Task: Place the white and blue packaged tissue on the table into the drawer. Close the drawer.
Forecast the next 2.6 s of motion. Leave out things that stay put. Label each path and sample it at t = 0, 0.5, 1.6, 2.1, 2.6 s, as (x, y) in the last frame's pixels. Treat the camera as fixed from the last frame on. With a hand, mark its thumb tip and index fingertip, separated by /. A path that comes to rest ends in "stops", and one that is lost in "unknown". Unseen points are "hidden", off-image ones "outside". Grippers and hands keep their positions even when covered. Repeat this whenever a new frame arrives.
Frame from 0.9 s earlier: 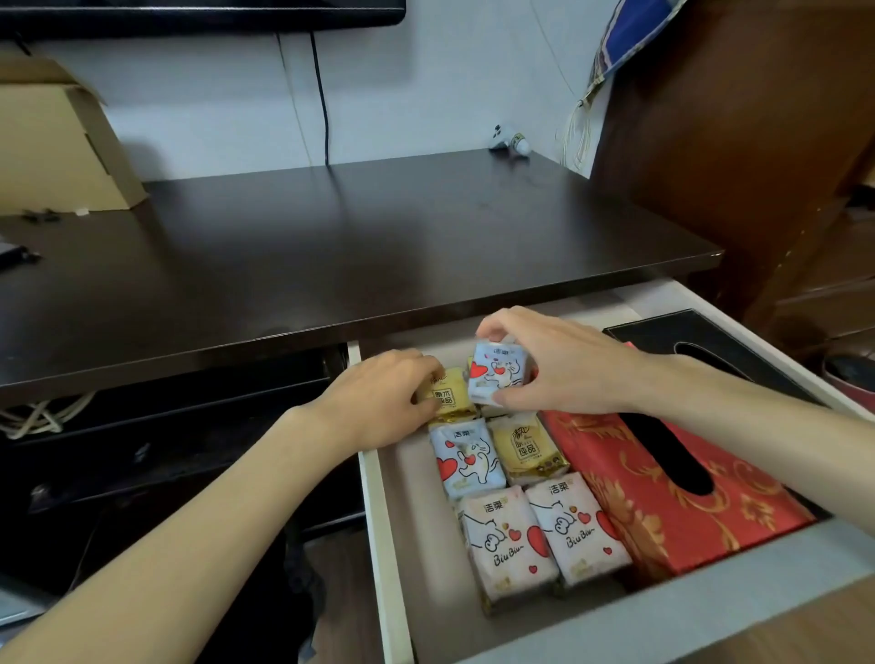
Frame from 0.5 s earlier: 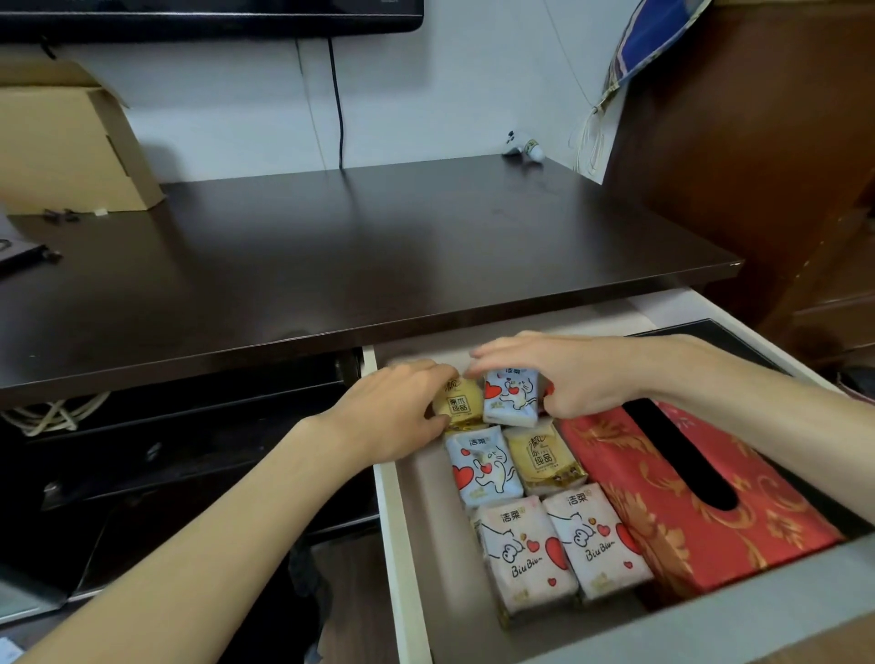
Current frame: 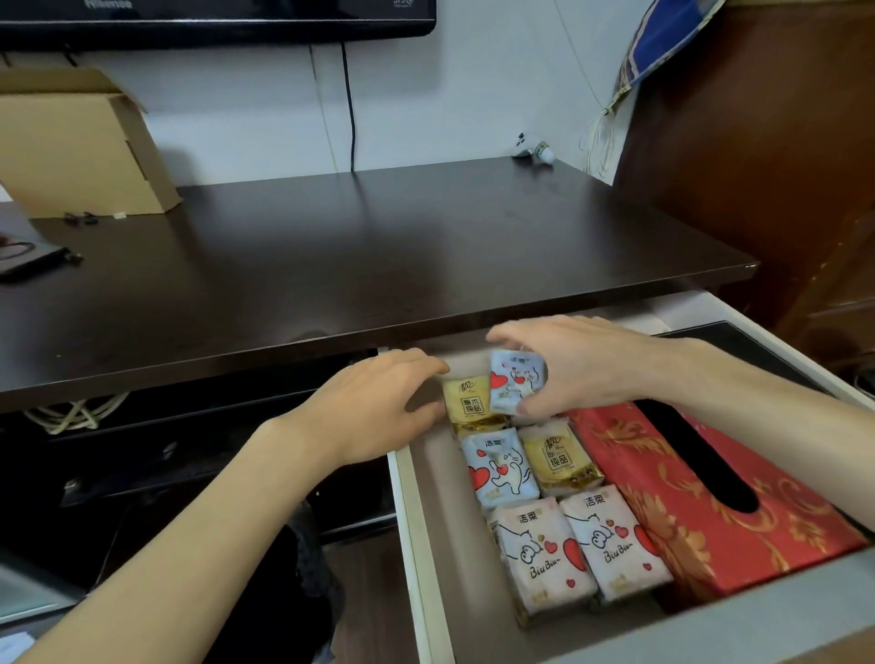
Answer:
white and blue tissue pack: (515, 379) (471, 393) (556, 481) (556, 481) hidden
drawer with gray front edge: (654, 486) (654, 486) (679, 499) (615, 407) (577, 364)
left hand: (448, 396)/(455, 357) (423, 399)/(433, 360) outside/(644, 642) (545, 532)/(521, 472) (502, 537)/(424, 464)
right hand: (514, 411)/(482, 334) (487, 413)/(440, 335) (846, 596)/(781, 513) (712, 455)/(685, 408) (645, 400)/(763, 355)

